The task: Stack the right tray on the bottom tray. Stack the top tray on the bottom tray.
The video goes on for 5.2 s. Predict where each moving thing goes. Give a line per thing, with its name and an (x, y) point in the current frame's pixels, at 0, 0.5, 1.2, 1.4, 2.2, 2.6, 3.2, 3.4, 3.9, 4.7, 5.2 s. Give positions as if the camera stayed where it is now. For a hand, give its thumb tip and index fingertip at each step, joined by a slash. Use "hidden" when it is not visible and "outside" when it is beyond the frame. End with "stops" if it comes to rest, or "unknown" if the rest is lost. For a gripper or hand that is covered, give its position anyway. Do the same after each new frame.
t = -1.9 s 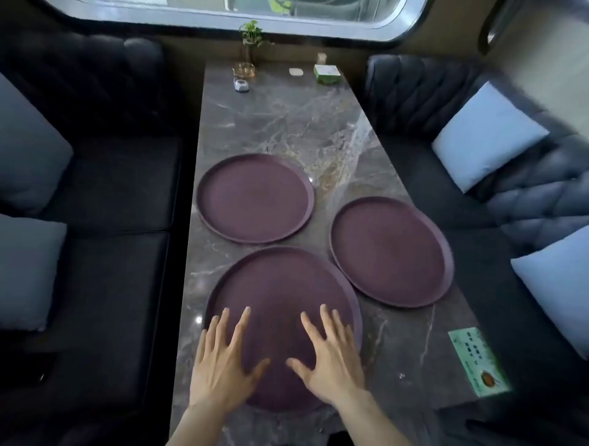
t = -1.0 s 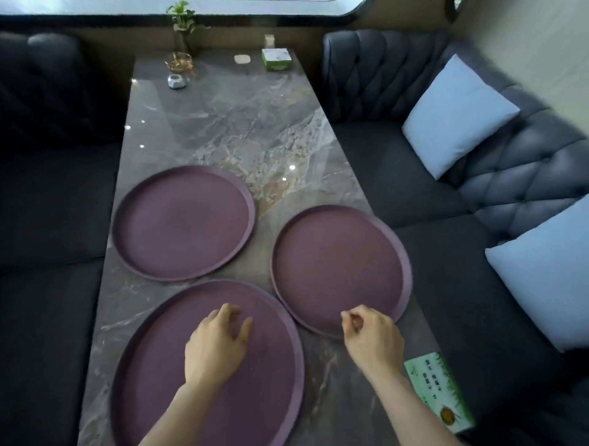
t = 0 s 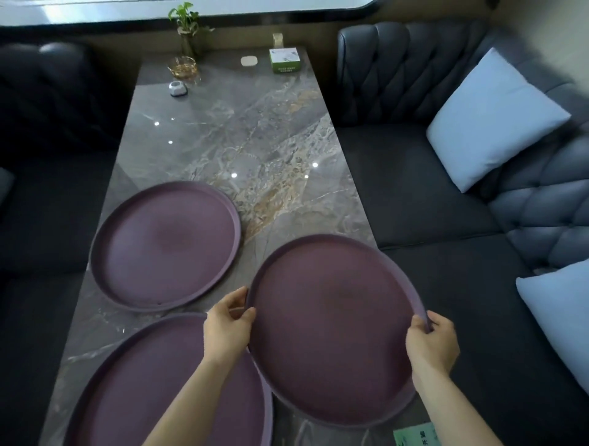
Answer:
round purple tray: (337, 329) (227, 389) (200, 416) (204, 412) (215, 410) (221, 408) (223, 386) (223, 386) (223, 386) (223, 386) hidden
round purple tray: (166, 246) (166, 246) (166, 246) (166, 246) (166, 246) (166, 246) (166, 246) (166, 246) (166, 246) (161, 369) (170, 434)
left hand: (251, 312)/(245, 290) (102, 391)/(94, 381) outside/(53, 421) (59, 444)/(53, 415) (64, 433)/(68, 412) (66, 433)/(68, 409) (59, 329)/(58, 325) (78, 289)/(69, 287) (109, 268)/(80, 258) (57, 382)/(45, 366) (68, 441)/(55, 429)
right hand: (417, 318)/(427, 316) (304, 384)/(310, 377) (245, 413)/(273, 393) (258, 417)/(279, 397) (270, 423)/(273, 404) (266, 423)/(270, 407) (226, 331)/(247, 315) (222, 280)/(241, 272) (213, 238)/(241, 219) (252, 370)/(259, 361) outside/(269, 436)

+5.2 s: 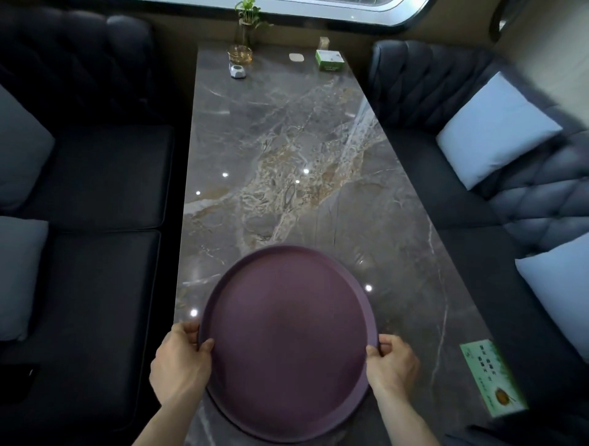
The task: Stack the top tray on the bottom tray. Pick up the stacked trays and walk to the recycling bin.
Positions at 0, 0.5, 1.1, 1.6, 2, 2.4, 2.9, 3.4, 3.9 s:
round purple tray: (289, 341) (288, 344) (287, 347) (287, 347) (288, 347) (287, 346) (259, 240) outside outside
left hand: (211, 339)/(199, 329) (208, 341)/(198, 333) (207, 345)/(198, 337) (207, 346)/(196, 338) (207, 346)/(196, 337) (213, 317)/(201, 329) (147, 221)/(127, 204) outside unknown
right hand: (368, 349)/(373, 341) (370, 352)/(372, 350) (368, 353)/(372, 348) (368, 353)/(371, 351) (365, 353)/(373, 348) (360, 342)/(372, 346) (354, 204)/(363, 208) outside outside

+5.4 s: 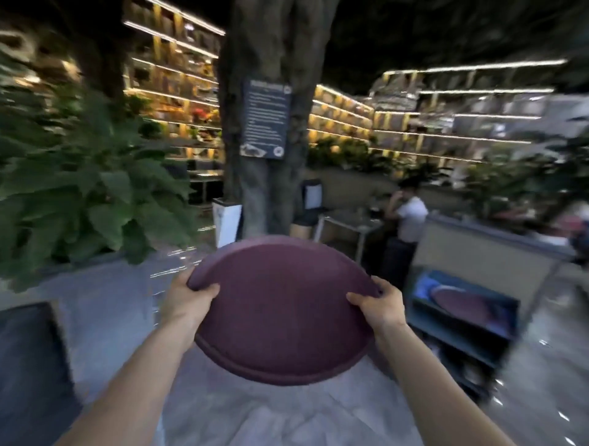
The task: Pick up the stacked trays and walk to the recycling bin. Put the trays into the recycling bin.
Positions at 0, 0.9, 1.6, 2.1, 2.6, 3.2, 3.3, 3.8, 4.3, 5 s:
round purple tray: (285, 308) (544, 373) (475, 297) (476, 290) (487, 290) (470, 302) stops
left hand: (218, 288)/(207, 269) (478, 321)/(452, 299) (439, 271)/(426, 261) (448, 272)/(437, 264) (462, 278)/(449, 272) (447, 290)/(438, 288) stops
right hand: (343, 296)/(363, 279) outside (523, 303)/(543, 303) (516, 297)/(530, 302) (526, 298)/(533, 303) (502, 310)/(510, 316) (500, 311)/(509, 316) (501, 313)/(505, 315) (509, 316)/(504, 315) (507, 317)/(507, 316)

